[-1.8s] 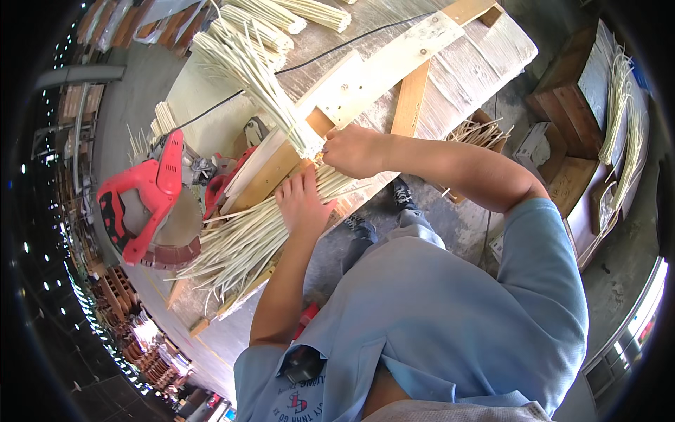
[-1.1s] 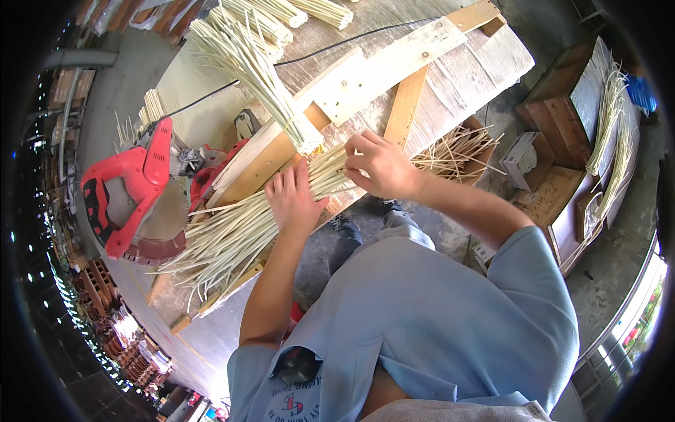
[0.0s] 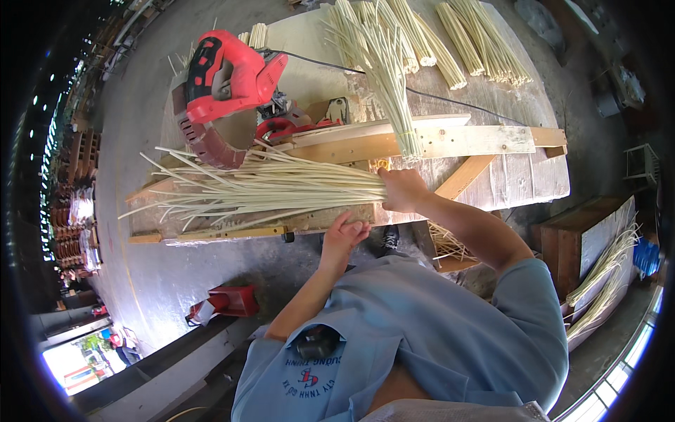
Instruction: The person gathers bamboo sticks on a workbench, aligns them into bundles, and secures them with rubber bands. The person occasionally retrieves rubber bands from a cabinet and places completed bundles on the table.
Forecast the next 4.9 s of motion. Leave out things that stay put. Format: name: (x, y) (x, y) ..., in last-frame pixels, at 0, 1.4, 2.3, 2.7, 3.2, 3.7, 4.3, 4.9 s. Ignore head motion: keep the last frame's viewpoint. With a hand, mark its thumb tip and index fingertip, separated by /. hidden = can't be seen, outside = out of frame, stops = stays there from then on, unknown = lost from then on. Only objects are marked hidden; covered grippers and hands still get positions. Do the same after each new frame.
bundle of long bamboo sticks: (290, 185) (222, 146) (206, 131) (210, 135) (194, 135) (203, 147) (208, 135) (219, 214)
left hand: (359, 225)/(354, 211) (304, 191)/(291, 162) (302, 172)/(292, 146) (315, 191)/(307, 161) (296, 185)/(287, 153) (300, 185)/(292, 156) (301, 184)/(293, 153) (284, 224)/(303, 185)
right hand: (388, 204)/(386, 182) (298, 207)/(302, 163) (301, 204)/(314, 151) (305, 201)/(322, 154) (295, 199)/(312, 159) (308, 198)/(317, 161) (304, 200)/(316, 160) (326, 229)/(328, 192)

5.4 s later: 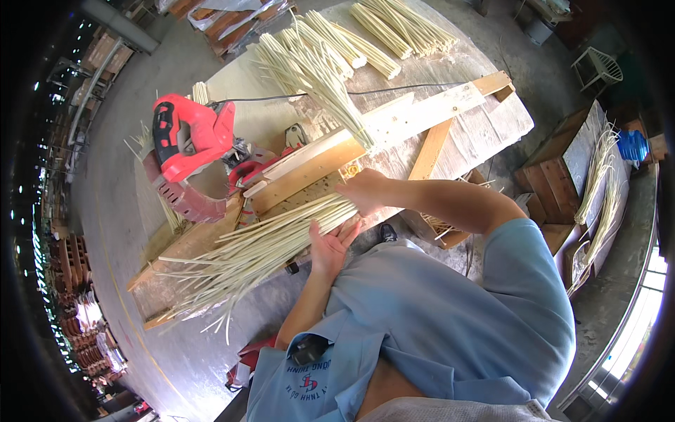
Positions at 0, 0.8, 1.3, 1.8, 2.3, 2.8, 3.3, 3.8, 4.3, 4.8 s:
bundle of long bamboo sticks: (274, 241) (292, 226) (305, 217) (299, 222) (303, 221) (303, 221) (303, 220) (298, 226) stops
yellow rubber band: hidden hidden hidden hidden (376, 175) (376, 206) (371, 197) (363, 195) (357, 196) (378, 222)
left hand: (312, 220)/(340, 212) (342, 225)/(326, 193) (346, 222)/(327, 194) (346, 224)/(331, 194) (348, 220)/(333, 193) unknown
right hand: (366, 211)/(347, 194) (345, 219)/(340, 191) (364, 179)/(363, 180) (356, 166)/(356, 162) (378, 178)/(380, 187) (384, 210)/(374, 206) (375, 206)/(370, 190) (359, 187)/(357, 190) (355, 181)/(357, 193) (390, 250)/(391, 246)

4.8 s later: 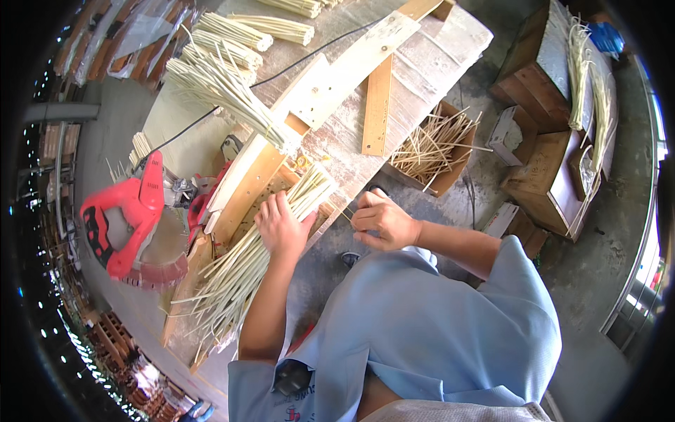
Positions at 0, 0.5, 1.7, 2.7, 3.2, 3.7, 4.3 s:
bundle of long bamboo sticks: (258, 241) (255, 240) (253, 247) (248, 233) (250, 239) (254, 254) (259, 245)
yellow rubber band: (340, 210) (305, 215) (320, 187) (329, 167) (333, 158) (322, 175) (318, 173)
left hand: (310, 210)/(284, 193) (305, 202)/(288, 186) (319, 198)/(290, 182) (311, 187)/(286, 175) (321, 196)/(291, 179) (319, 210)/(289, 194) (314, 213)/(287, 193)
right hand: (363, 236)/(363, 231) (302, 222)/(283, 220) (317, 185)/(324, 156) (316, 184)/(347, 163) (332, 147)/(344, 145) (312, 172)/(324, 171) (306, 162)/(313, 184)

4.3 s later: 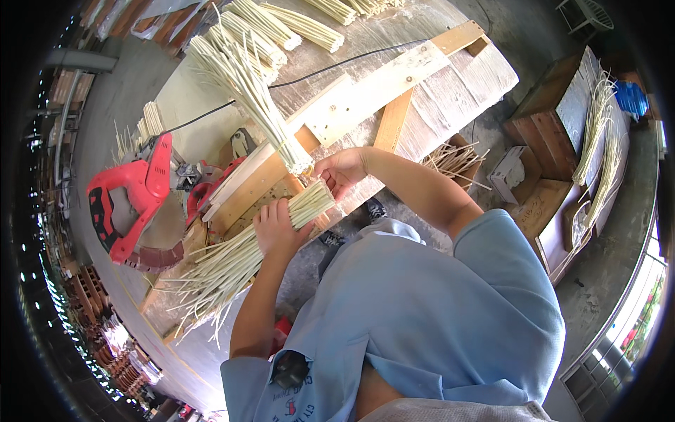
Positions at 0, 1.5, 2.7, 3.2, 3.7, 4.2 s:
bundle of long bamboo sticks: (253, 246) (256, 240) (278, 248) (280, 240) (278, 234) (277, 233)
left hand: (309, 224)/(287, 201) (317, 225)/(295, 202) (287, 273)/(264, 241) (281, 268)/(259, 235) (285, 264)/(256, 236) (259, 239)/(239, 226)
right hand: (309, 176)/(312, 196) (338, 210)/(324, 192) (347, 218)/(330, 207) (333, 213)/(317, 193) (251, 217)/(254, 216) (259, 209)/(262, 203)

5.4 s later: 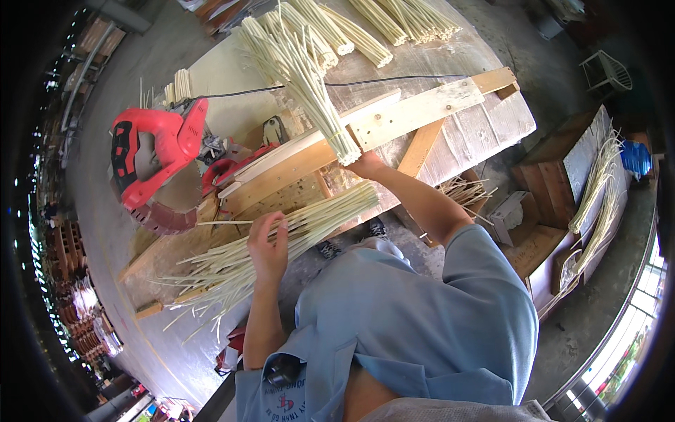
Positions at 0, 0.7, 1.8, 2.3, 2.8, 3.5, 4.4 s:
bundle of long bamboo sticks: (285, 236) (285, 236) (285, 236) (285, 236) (275, 221) (286, 209) (278, 217)
yellow rubber band: hidden (368, 205) (382, 195) (386, 213) hidden hidden hidden
left hand: (283, 223)/(281, 217) (374, 210)/(370, 206) (374, 200)/(375, 190) (375, 214)/(376, 190) (322, 239)/(312, 194) (336, 221)/(330, 182) (343, 221)/(332, 181)
right hand: (337, 164)/(339, 141) (368, 208)/(370, 205) (405, 170)/(404, 172) (434, 222)/(378, 216) (373, 200)/(362, 182) (357, 190)/(348, 181) (357, 206)/(344, 192)

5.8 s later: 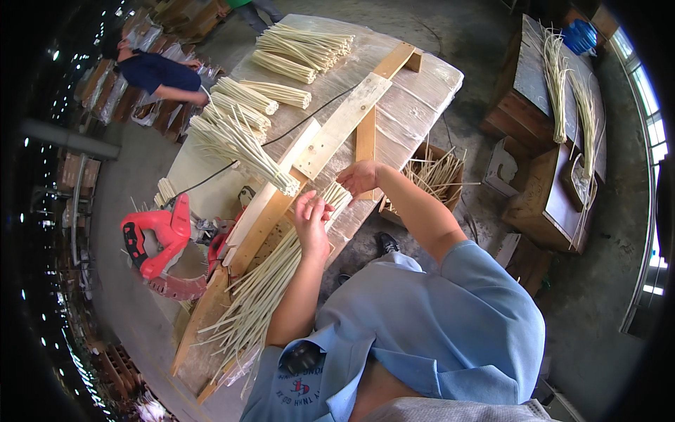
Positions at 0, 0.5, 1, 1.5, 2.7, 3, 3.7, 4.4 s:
bundle of long bamboo sticks: (283, 258) (291, 267) (289, 262) (285, 256) (296, 248) (292, 257) (287, 250) (291, 252)
yellow rubber band: (337, 194) (340, 205) (358, 220) (335, 219) (359, 196) (353, 201) (348, 188) (333, 162)
left hand: (320, 200)/(314, 191) (340, 216)/(330, 203) (340, 229)/(324, 202) (337, 224)/(324, 205) (346, 225)/(333, 203) (343, 229)/(329, 206) (323, 248)/(297, 207) (296, 280)/(262, 248)
right hand: (336, 176)/(331, 187) (334, 204)/(328, 218) (372, 220)/(373, 238) (335, 231)/(319, 223) (346, 189)/(345, 197) (338, 190)/(340, 203) (343, 188)/(327, 184) (330, 165)/(316, 159)

